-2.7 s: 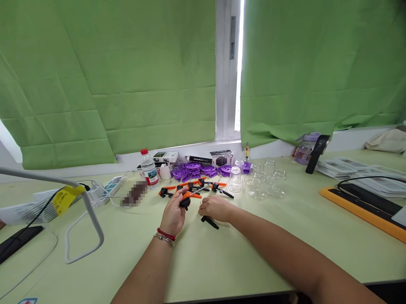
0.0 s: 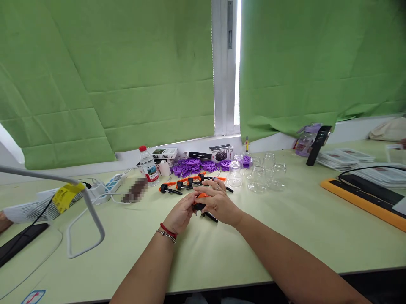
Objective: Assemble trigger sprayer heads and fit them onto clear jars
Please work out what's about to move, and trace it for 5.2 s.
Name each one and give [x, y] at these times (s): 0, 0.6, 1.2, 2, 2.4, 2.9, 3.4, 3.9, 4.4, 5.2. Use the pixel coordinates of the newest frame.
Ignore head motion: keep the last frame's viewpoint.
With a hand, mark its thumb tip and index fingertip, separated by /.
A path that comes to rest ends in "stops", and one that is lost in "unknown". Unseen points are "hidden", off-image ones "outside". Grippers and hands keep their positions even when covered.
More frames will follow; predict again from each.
black sprayer head body: [199, 206] [193, 197] [189, 196] [190, 195] [189, 194] [186, 192] [182, 191] [186, 193] [196, 195] [198, 197]
orange trigger lever: [202, 196] [194, 189] [189, 189] [189, 188] [188, 187] [187, 191] [186, 195] [186, 199] [194, 190] [196, 193]
black sprayer handle: [211, 217] [211, 217] [207, 205] [205, 203] [205, 202] [195, 208] [196, 201] [196, 201] [202, 201] [205, 210]
thin metal nozzle tube: hidden [193, 182] hidden hidden hidden hidden hidden hidden hidden [177, 215]
left hand: [195, 194]/[203, 194] [191, 192]/[193, 191] [185, 192]/[189, 190] [187, 189]/[191, 189] [186, 189]/[190, 189] [183, 190]/[188, 185] [188, 190]/[182, 185] [193, 193]/[189, 187] [213, 218]/[196, 189] [210, 215]/[200, 194]
right hand: [201, 206]/[194, 204] [204, 199]/[202, 192] [207, 208]/[208, 207] [205, 206]/[206, 206] [204, 205]/[205, 206] [193, 211]/[197, 212] [196, 207]/[199, 205] [197, 205]/[200, 207] [199, 204]/[203, 209] [199, 206]/[206, 210]

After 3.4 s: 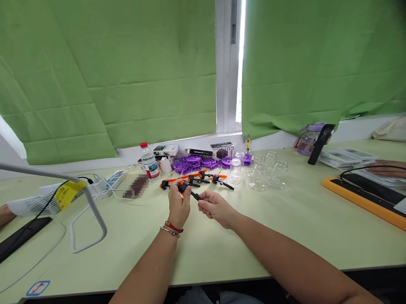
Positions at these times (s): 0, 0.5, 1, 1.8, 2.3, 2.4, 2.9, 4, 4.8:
black sprayer head body: [183, 187] [187, 190] [197, 191] [199, 194] [200, 195] [200, 195] [199, 190] [204, 196] [203, 203]
orange trigger lever: [187, 191] [187, 196] [195, 187] [197, 190] [198, 191] [198, 190] [196, 185] [202, 193] [203, 205]
black sprayer handle: [197, 198] [197, 197] [203, 197] [205, 206] [209, 211] [209, 211] [211, 209] [211, 199] [213, 201]
thin metal nozzle tube: hidden hidden hidden [178, 211] [178, 210] [179, 209] hidden [173, 199] [172, 204]
left hand: [189, 187]/[184, 182] [194, 189]/[190, 183] [213, 214]/[197, 185] [210, 211]/[201, 191] [217, 218]/[202, 190] [219, 221]/[201, 189] [223, 228]/[197, 183] [224, 211]/[205, 191] [233, 219]/[207, 204]
right hand: [197, 203]/[200, 201] [198, 201]/[200, 203] [199, 200]/[204, 205] [200, 202]/[207, 206] [199, 206]/[206, 209] [199, 206]/[207, 210] [201, 203]/[208, 209] [206, 205]/[204, 208] [210, 206]/[205, 206]

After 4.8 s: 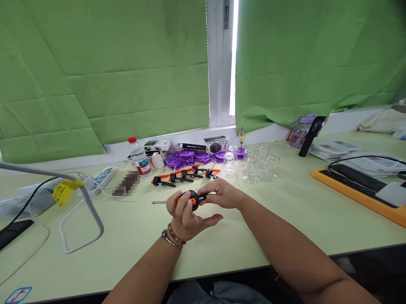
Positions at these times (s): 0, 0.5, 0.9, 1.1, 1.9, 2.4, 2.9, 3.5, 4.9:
black sprayer head body: [193, 199] [194, 200] [193, 196] [190, 186] [194, 191] [196, 194] [195, 195] [195, 194] [182, 191]
orange trigger lever: [192, 202] [195, 203] [191, 195] [187, 181] hidden hidden hidden hidden hidden
black sprayer handle: [203, 197] [204, 196] [202, 196] [201, 202] [202, 207] [202, 208] [201, 209] [201, 209] [187, 200]
thin metal nozzle tube: [159, 203] [160, 204] [160, 199] [166, 197] [168, 205] [167, 208] [168, 211] [170, 211] hidden
left hand: [224, 215]/[196, 201] [223, 214]/[203, 204] [216, 206]/[195, 193] [211, 204]/[186, 176] [211, 211]/[195, 178] [211, 213]/[199, 182] [213, 214]/[198, 182] [217, 219]/[196, 179] [199, 204]/[181, 175]
right hand: [201, 202]/[195, 203] [201, 201]/[195, 201] [200, 201]/[195, 204] [195, 200]/[198, 205] [191, 200]/[197, 204] [192, 202]/[197, 204] [192, 204]/[199, 205] [192, 204]/[200, 207] [197, 190]/[196, 191]

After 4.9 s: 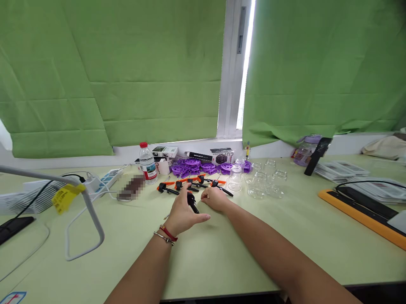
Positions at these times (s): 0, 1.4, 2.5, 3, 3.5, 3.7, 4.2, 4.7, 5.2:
black sprayer head body: [190, 199] [198, 208] stops
black sprayer handle: [195, 209] [200, 220] [200, 221] [200, 221] [201, 222] [201, 220] stops
left hand: [208, 215]/[190, 183] [212, 236]/[205, 194] [212, 238]/[207, 197] [213, 239]/[207, 198] [214, 238]/[208, 198] [214, 236]/[208, 197] [214, 236]/[208, 197] [216, 234]/[207, 197] [215, 233]/[206, 196]
right hand: [203, 200]/[202, 201] [207, 220]/[204, 219] [208, 221]/[204, 219] [207, 222]/[203, 218] [208, 220]/[205, 219] [208, 219]/[206, 218] stops

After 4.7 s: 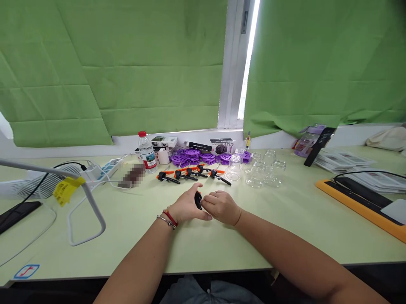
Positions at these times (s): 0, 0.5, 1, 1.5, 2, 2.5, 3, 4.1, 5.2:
left hand: [212, 219]/[204, 185] [211, 218]/[204, 185] [212, 219]/[204, 185] [212, 218]/[205, 185] [212, 219]/[204, 186] [214, 219]/[205, 185] [214, 218]/[205, 184] [208, 212]/[200, 182] [209, 211]/[200, 183]
right hand: [205, 203]/[207, 207] [205, 205]/[205, 206] [208, 202]/[207, 207] [207, 202]/[207, 207] [206, 202]/[207, 207] [206, 202]/[207, 207] [207, 201]/[208, 206] [203, 207]/[206, 206] [204, 206]/[200, 200]

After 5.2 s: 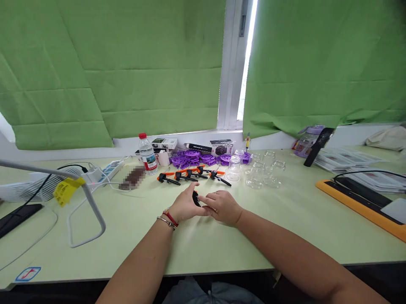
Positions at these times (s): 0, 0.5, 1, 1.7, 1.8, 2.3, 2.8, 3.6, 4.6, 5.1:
black sprayer head body: [195, 197] [196, 197] [198, 196] [186, 191] [186, 194] [187, 198] [188, 196] [187, 195] [182, 194] [169, 179]
orange trigger lever: hidden hidden hidden [190, 181] [188, 183] [190, 188] [191, 187] [190, 187] [187, 185] [173, 170]
black sprayer handle: [198, 204] [201, 206] [200, 203] [205, 193] [204, 194] [205, 198] [204, 198] [204, 198] [192, 201] [189, 181]
thin metal nozzle tube: hidden [167, 206] [170, 199] [179, 189] [180, 188] [186, 183] [186, 182] [186, 180] hidden hidden
clear jar: [275, 175] [275, 175] [275, 175] [275, 175] [275, 175] [275, 175] [275, 175] [276, 173] [240, 181] [219, 186]
left hand: [210, 212]/[201, 184] [210, 213]/[200, 182] [211, 213]/[200, 176] [188, 178]/[187, 178] [191, 181]/[186, 180] [193, 189]/[189, 190] [188, 183]/[187, 188] [176, 180]/[169, 177] [187, 188]/[184, 188] [175, 181]/[172, 176]
right hand: [204, 207]/[200, 201] [202, 202]/[204, 211] [200, 207]/[208, 212] [209, 194]/[209, 195] [208, 195]/[209, 196] [208, 200]/[209, 200] [208, 200]/[210, 197] [269, 173]/[284, 162] unknown

